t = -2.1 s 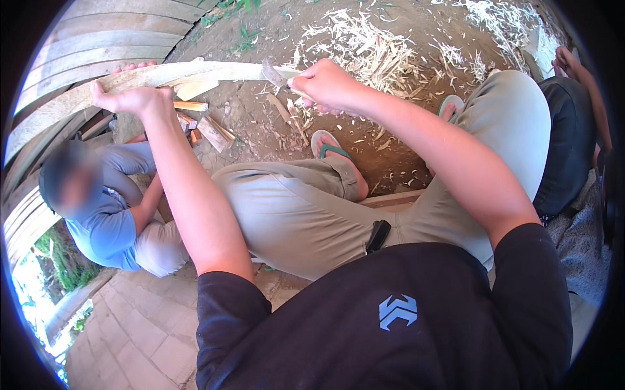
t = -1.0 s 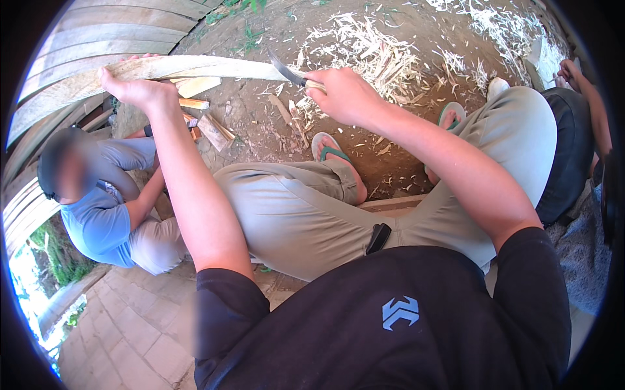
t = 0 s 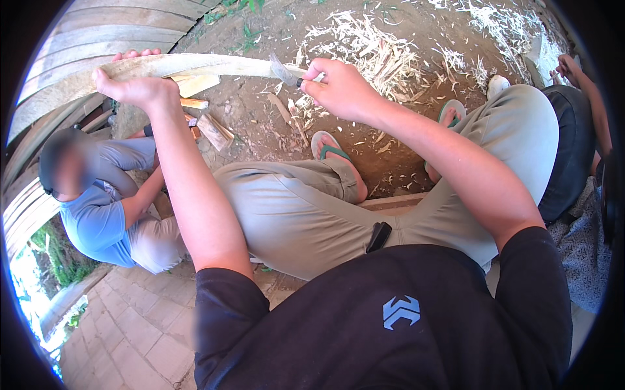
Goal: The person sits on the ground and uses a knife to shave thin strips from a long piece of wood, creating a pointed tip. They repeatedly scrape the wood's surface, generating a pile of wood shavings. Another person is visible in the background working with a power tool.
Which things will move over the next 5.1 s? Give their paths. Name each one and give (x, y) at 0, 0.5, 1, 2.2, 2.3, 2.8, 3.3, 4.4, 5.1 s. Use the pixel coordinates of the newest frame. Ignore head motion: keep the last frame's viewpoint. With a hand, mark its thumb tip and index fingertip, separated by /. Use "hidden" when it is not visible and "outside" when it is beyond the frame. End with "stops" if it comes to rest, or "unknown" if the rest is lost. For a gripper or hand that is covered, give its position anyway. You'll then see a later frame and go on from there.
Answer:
long pale wooden plank: (164, 65) (165, 63) (167, 57) (176, 42) (174, 44) (176, 48) (171, 52) (159, 60) (160, 51)
curved knife with wooden handle: (298, 83) (299, 82) (298, 79) (308, 74) (306, 80) (303, 66) (301, 84) (295, 83) (296, 80)
left hand: (96, 77)/(123, 57) (96, 73)/(123, 53) (97, 65)/(122, 48) (109, 35)/(131, 24) (108, 35)/(126, 31) (105, 43)/(128, 32) (105, 45)/(123, 43) (101, 64)/(121, 50) (94, 62)/(123, 35)
right hand: (304, 86)/(310, 83) (306, 84)/(309, 82) (304, 82)/(309, 81) (313, 82)/(315, 81) (314, 88)/(315, 86) (308, 72)/(309, 72) (308, 90)/(310, 87) (301, 85)/(301, 86) (303, 84)/(304, 84)

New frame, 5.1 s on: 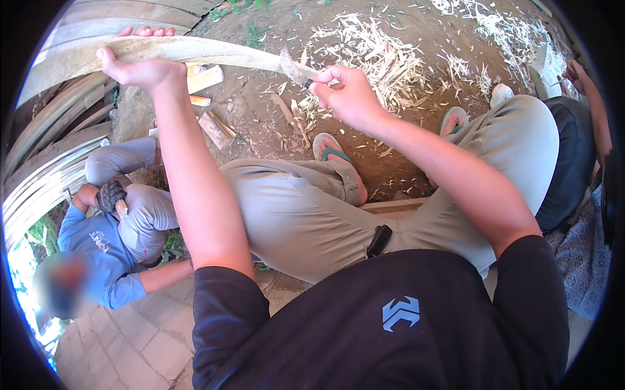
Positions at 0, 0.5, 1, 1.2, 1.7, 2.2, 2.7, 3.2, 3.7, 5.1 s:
long pale wooden plank: (171, 49) (174, 49) (174, 60) (172, 65) (181, 49) (225, 26) (228, 39) (239, 39) (238, 46) (263, 53)
curved knife with wooden handle: (307, 83) (306, 89) (301, 85) (312, 75) (343, 48) (320, 27) (285, 36) (289, 47) (285, 51) (290, 52)
left hand: (102, 57)/(133, 31) (103, 59)/(134, 34) (103, 69)/(131, 48) (107, 74)/(128, 59) (117, 52)/(143, 26) (122, 27)/outside (104, 48)/outside (102, 44)/outside (93, 51)/outside (106, 31)/outside
right hand: (313, 88)/(314, 87) (312, 94)/(314, 94) (311, 87)/(311, 90) (317, 80)/(322, 79) (364, 45)/(357, 31) (338, 21)/(324, 5) (298, 24)/outside (296, 43)/(271, 19) (294, 46)/(273, 30) (294, 38)/(268, 30)

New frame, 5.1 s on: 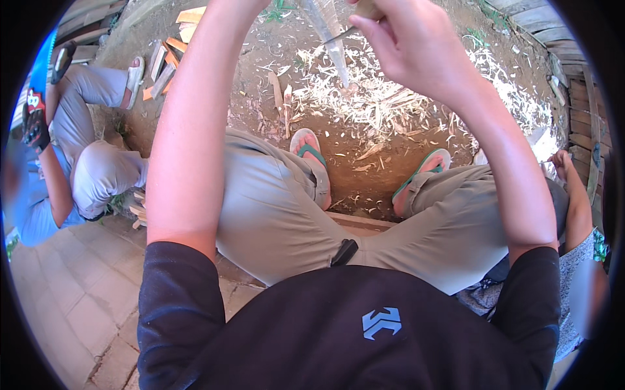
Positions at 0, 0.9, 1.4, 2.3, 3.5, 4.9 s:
long pale wooden plank: (322, 16) (317, 2) outside outside outside (319, 4)
curved knife with wooden handle: (352, 29) (369, 29) (394, 40) (375, 26) (382, 22) (379, 31)
right hand: (362, 19)/outside (373, 17)/outside (406, 14)/outside (389, 13)/outside outside (400, 9)/outside

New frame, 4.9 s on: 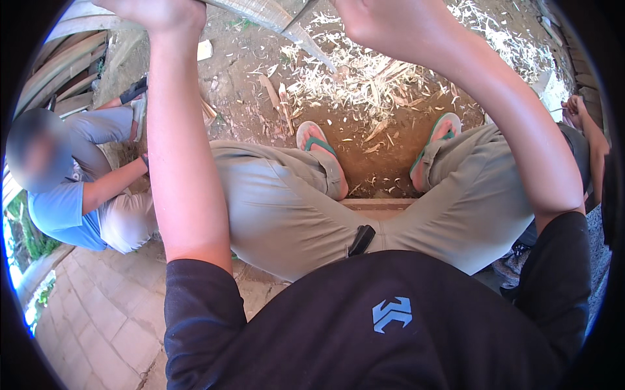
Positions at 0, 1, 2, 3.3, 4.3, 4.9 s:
long pale wooden plank: (249, 8) outside outside outside outside outside
curved knife with wooden handle: (305, 10) (305, 1) outside (317, 7) (302, 4) (313, 4)

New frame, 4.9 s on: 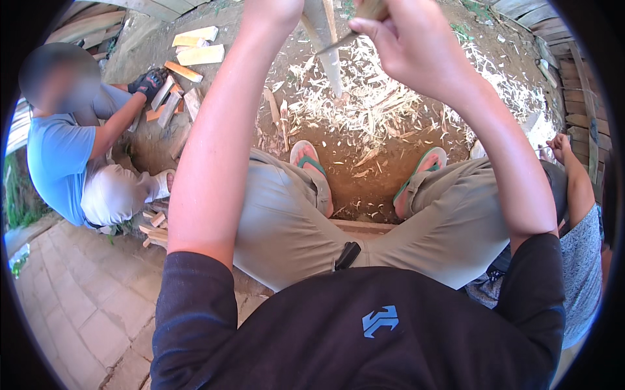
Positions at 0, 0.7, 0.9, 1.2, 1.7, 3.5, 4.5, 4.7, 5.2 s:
long pale wooden plank: (317, 18) (314, 27) (312, 30) (311, 28) (316, 26) (313, 26) outside outside outside
curved knife with wooden handle: (353, 34) (347, 45) (342, 48) (341, 38) (343, 37) (349, 40) (375, 36) (380, 33) (377, 25)
right hand: (362, 23)/(348, 1) (363, 30)/(349, 14) (360, 32)/(346, 13) (351, 24)/(341, 6) (357, 24)/(348, 2) (360, 29)/(345, 11) (365, 33)/outside (368, 38)/outside (377, 28)/(383, 9)

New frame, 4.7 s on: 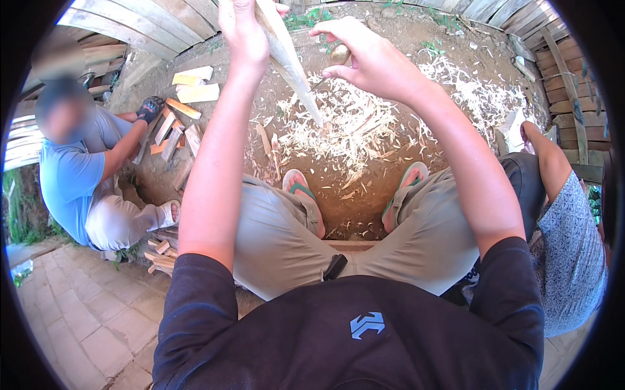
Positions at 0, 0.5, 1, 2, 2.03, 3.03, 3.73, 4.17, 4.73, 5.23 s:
long pale wooden plank: (273, 27) (257, 38) (252, 55) (228, 31) (237, 33) (206, 49) (205, 53) (204, 49) (217, 45) (222, 39)
curved knife with wooden handle: (334, 68) (332, 61) (362, 110) (353, 138) stops
left hand: outside outside (195, 4)/(217, 1) outside/(221, 0) outside (178, 21)/(200, 11) (178, 31)/(185, 23) (178, 28)/(190, 20) (178, 18)/(201, 8) (179, 12)/(213, 8)
right hand: (328, 73)/(315, 32) (335, 62)/(338, 45) (371, 94)/(378, 100) (237, 249)/(224, 259) (225, 278)/(208, 292) (448, 352)/outside unknown

